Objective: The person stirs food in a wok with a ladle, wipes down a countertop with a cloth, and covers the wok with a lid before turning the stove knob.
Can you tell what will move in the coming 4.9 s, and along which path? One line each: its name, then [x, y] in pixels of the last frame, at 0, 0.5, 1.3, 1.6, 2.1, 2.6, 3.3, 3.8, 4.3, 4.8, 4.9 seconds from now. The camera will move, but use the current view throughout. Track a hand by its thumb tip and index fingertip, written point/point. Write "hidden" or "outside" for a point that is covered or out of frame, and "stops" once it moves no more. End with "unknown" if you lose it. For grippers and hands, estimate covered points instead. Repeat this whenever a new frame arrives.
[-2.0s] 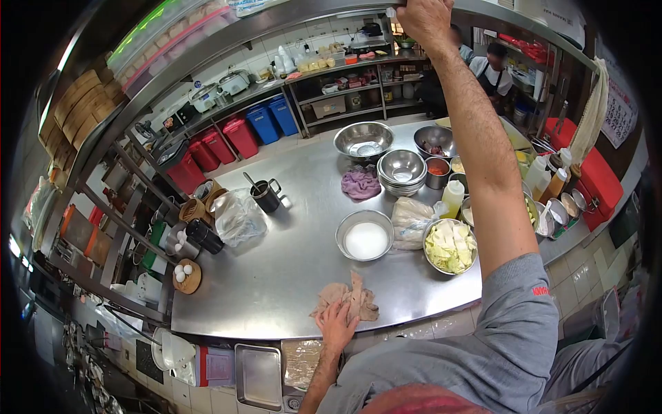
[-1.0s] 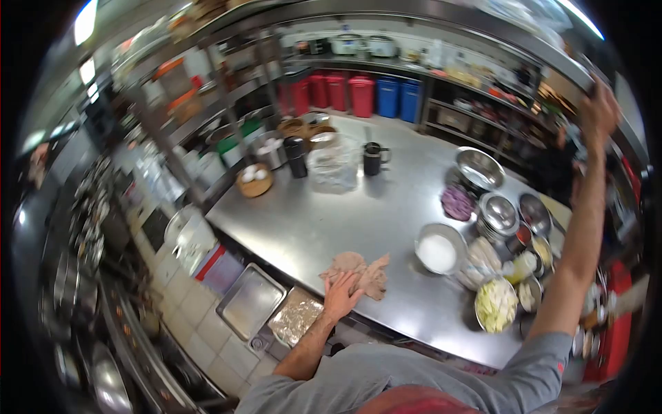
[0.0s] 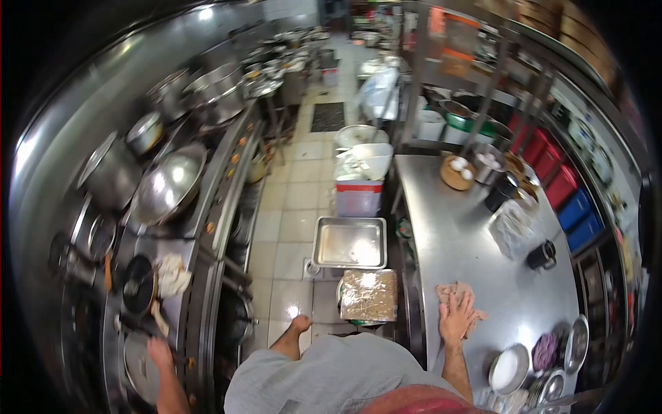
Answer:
beige cleaning cloth: [458, 304] [465, 271] [474, 273] [476, 274] [476, 274] hidden hidden hidden hidden hidden hidden
left hand: [314, 323]/[307, 322] [308, 354]/[301, 351] [279, 325]/[274, 324] [252, 308]/[248, 306] [251, 330]/[253, 334] [246, 271]/[243, 274] [247, 270]/[246, 276] [237, 225]/[236, 229] [244, 232]/[243, 236] [251, 194]/[248, 199] [251, 204]/[248, 209]
right hand: [441, 309]/[452, 296] [452, 273]/[460, 263] [450, 264]/[464, 256] [367, 239]/[375, 227] [332, 283]/[334, 280] [305, 206]/[307, 207] [329, 225]/[333, 228] [283, 181]/[286, 182] [311, 203]/[315, 205] [299, 154]/[301, 156] [302, 158]/[304, 161]

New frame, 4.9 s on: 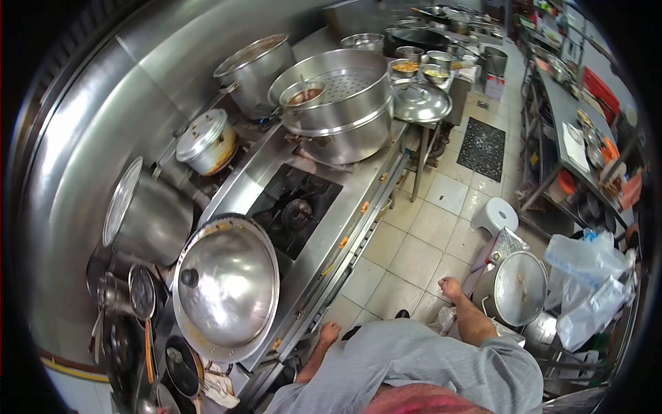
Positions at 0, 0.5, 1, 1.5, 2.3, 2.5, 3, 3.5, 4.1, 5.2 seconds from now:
domed steel wok lid: [225, 288] [225, 288] [225, 288] [225, 288] [225, 288] [225, 288] [225, 288] [225, 288] [223, 294] [282, 209]
left hand: [341, 325]/[336, 322] [330, 351]/[328, 351] [320, 359]/[317, 359] [324, 359]/[321, 360] [320, 369]/[316, 370] [322, 358]/[320, 357] [314, 381]/[313, 382] [319, 384]/[319, 385] [333, 393]/[334, 394] [241, 397]/[245, 397]
right hand: [438, 281]/[439, 281] [422, 294]/[423, 298] [381, 295]/[385, 296] [393, 293]/[397, 295] [396, 290]/[399, 290] [396, 294]/[399, 297] [371, 301]/[374, 301] [246, 262]/[245, 251] [186, 289]/[182, 278] [254, 169]/[253, 160]

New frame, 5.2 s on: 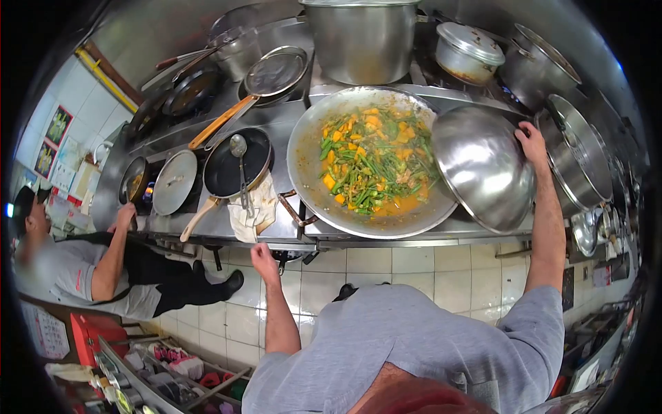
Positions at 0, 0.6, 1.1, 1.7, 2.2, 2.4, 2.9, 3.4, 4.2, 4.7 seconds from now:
long metal serving spoon: [242, 173] [242, 177] [247, 184] [379, 113] [428, 110] [404, 116] [390, 145] [420, 234] [418, 175] [381, 235]
left hand: [264, 244]/[265, 245] [245, 195]/[250, 199] [243, 235]/[248, 242] [295, 226]/[287, 212] [305, 224]/[286, 204] [306, 223]/[288, 203] [303, 223]/[287, 206] [301, 219]/[276, 193] stops
right hand: [517, 131]/[520, 124] [525, 141]/[532, 135] [317, 241]/[318, 221] [397, 179]/[401, 161] [459, 116]/[453, 112] [438, 128]/[425, 122] [439, 194]/[425, 169] [453, 284]/[454, 269] [429, 199]/[426, 185] [409, 284]/[411, 266]

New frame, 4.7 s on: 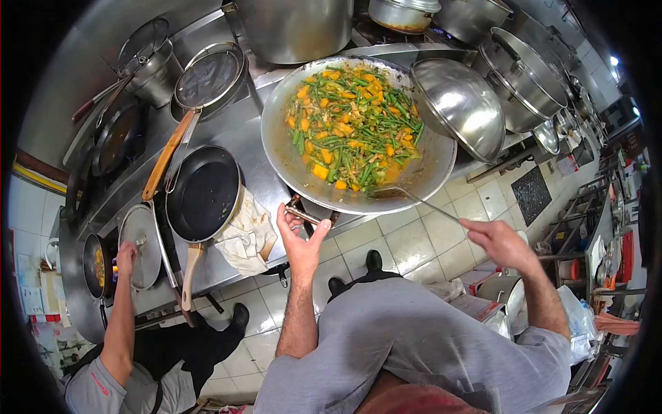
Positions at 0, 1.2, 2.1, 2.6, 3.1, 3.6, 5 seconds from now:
long metal serving spoon: [424, 203] [462, 173] [413, 96] [369, 69] [375, 109] [394, 93] [416, 171]
left hand: [329, 223]/[283, 205] [328, 223]/[286, 204] [340, 227]/[294, 205] [338, 228]/[296, 205] stops
right hand: [471, 236]/[462, 220] [501, 202]/[490, 189] [458, 128]/[447, 113] [405, 82]/[395, 77] [440, 133]/[416, 116] [417, 118]/[411, 110] [442, 184]/[433, 173]

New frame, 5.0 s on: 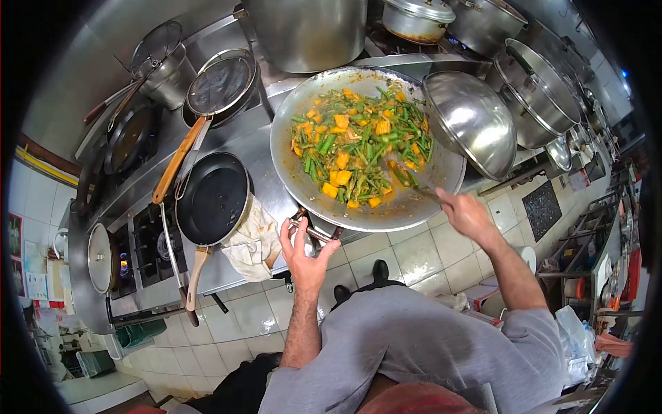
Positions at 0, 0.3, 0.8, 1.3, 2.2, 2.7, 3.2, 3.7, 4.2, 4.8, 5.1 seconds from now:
long metal serving spoon: [422, 189] [403, 144] [429, 224] [398, 173] [381, 167] [463, 206] [435, 174] [449, 181] [412, 211] [430, 179] [440, 175]
right hand: [448, 204]/[439, 192] [434, 174]/[422, 159] [475, 255]/[464, 238] [428, 200]/[422, 188] [440, 187]/[418, 173] [503, 237]/[495, 215] [461, 197]/[457, 182] [476, 202]/[472, 188] [447, 235]/[440, 221] [474, 213]/[468, 199] [476, 210]/[470, 199]

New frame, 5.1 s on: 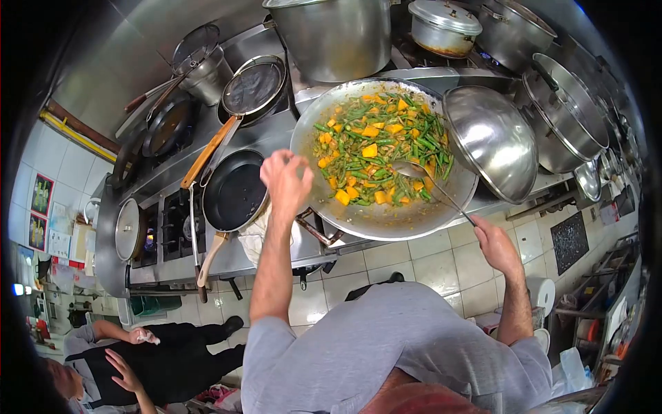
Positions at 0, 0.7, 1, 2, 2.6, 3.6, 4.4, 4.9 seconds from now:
domed steel wok lid: [491, 142] [491, 142] [491, 142] [491, 142] [491, 142] [491, 142] [489, 143] [424, 124]
long metal serving spoon: [441, 190] [443, 186] [443, 183] [440, 185] [260, 219] [258, 205] stops
green vegetable piece: hidden hidden hidden [315, 191] outside hidden hidden hidden
left hand: [306, 172]/[304, 164] [319, 133]/[318, 122] [319, 136]/[316, 123] [316, 210]/[307, 198] outside/[196, 412] [275, 288]/[274, 280] [324, 245]/[311, 235] [310, 263]/[298, 252]
right hand: [477, 230]/[473, 218] [472, 240]/[471, 227] [471, 240]/[470, 229] [476, 239]/[473, 221] [285, 249]/[280, 232] [447, 119]/[451, 99] [516, 102]/[517, 103] [429, 67]/[427, 60]

